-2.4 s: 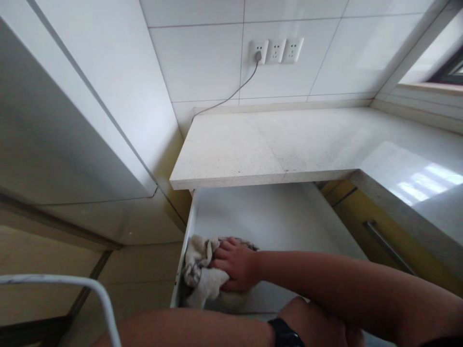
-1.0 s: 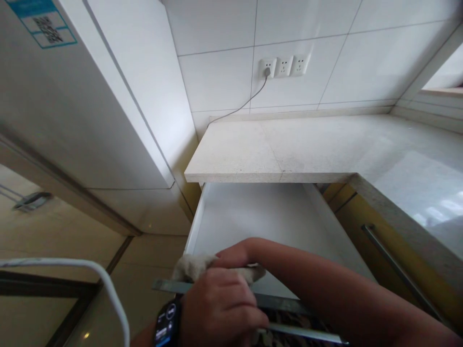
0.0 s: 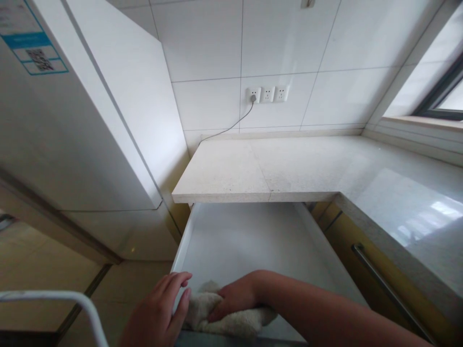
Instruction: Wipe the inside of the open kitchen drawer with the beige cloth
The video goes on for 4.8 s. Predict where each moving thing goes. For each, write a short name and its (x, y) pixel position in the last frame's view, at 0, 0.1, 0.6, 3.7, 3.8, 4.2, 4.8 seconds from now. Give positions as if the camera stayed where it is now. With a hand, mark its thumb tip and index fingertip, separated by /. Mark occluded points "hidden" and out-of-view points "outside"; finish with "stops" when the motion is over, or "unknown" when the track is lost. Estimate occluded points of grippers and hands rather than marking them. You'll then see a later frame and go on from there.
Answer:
beige patterned cloth: (226, 313) (230, 315) (230, 277) hidden hidden (358, 324) (304, 250)
left hand: (187, 294)/(190, 278) (190, 293)/(192, 279) (203, 295)/(207, 282) unknown
right hand: (209, 331)/(208, 323) (224, 332)/(222, 320) (235, 306)/(231, 273) (344, 251)/(337, 255) (345, 252)/(337, 256) (352, 263)/(339, 262) (358, 281)/(339, 265)

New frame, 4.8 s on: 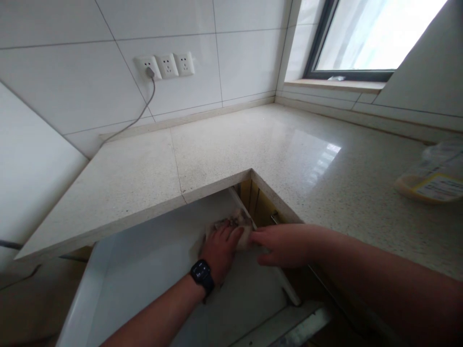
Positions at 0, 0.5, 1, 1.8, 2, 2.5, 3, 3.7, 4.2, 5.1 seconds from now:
beige patterned cloth: (230, 239) (230, 210) (238, 248) (230, 212) (232, 204) (231, 201) (231, 202) (232, 204) (215, 203) (233, 228)
left hand: (234, 246)/(244, 231) (236, 202)/(231, 195) (265, 276)/(269, 246) (243, 223)/(245, 202) (235, 213)/(240, 194) (226, 206)/(236, 194) (227, 207)/(235, 194) (227, 210)/(236, 194) (213, 205)/(217, 193) (233, 252)/(244, 228)
right hand: (261, 264)/(252, 248) (260, 269)/(250, 251) (252, 261)/(248, 256) (248, 244)/(233, 227) (248, 246)/(234, 233) (249, 251)/(238, 245) (256, 266)/(245, 261) (268, 275)/(253, 266) (266, 272)/(254, 265) (264, 276)/(254, 270)

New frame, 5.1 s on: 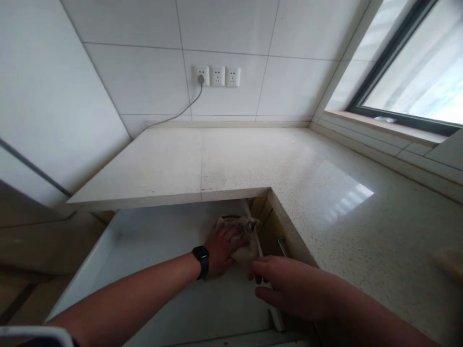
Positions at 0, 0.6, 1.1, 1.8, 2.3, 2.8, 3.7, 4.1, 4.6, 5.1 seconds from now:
beige patterned cloth: (237, 238) (193, 224) (204, 211) (229, 210) stops
left hand: (232, 261)/(248, 242) (185, 245)/(198, 226) (207, 220)/(212, 204) (230, 217)/(233, 203) (234, 218)/(237, 205) (226, 210)/(226, 201) (222, 209)/(224, 201) stops
right hand: (260, 295)/(252, 286) (263, 293)/(253, 286) (266, 300)/(256, 292) (262, 297)/(252, 283) (263, 300)/(254, 288) (263, 304)/(253, 291) stops

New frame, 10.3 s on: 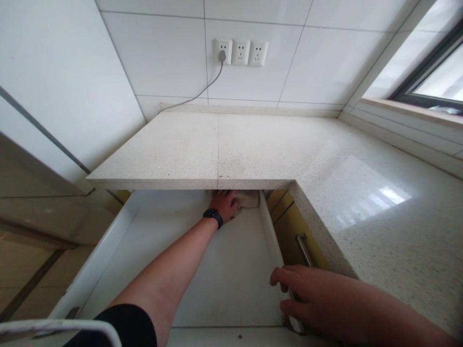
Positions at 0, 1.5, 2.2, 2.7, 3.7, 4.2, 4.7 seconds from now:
beige patterned cloth: (242, 200) (242, 200) (242, 200) (242, 199) (242, 200) (243, 206) (226, 288)
left hand: (237, 201)/(239, 190) (237, 200)/(239, 190) (237, 201)/(239, 190) (237, 200)/(239, 190) (237, 201)/(239, 190) (238, 213)/(242, 204) (192, 329)/(223, 304)

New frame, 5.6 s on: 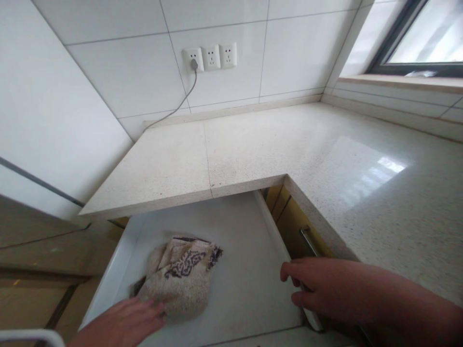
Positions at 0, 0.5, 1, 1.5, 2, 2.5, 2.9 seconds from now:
beige patterned cloth: (179, 278) (173, 276) (173, 276) (172, 281) (201, 256) (205, 256) (198, 270)
right hand: (298, 298)/(284, 283) (273, 263)/(268, 260) (234, 256)/(235, 254) (148, 320)/(135, 277) (179, 278)/(183, 239) (195, 275)/(183, 245) (186, 284)/(174, 268)

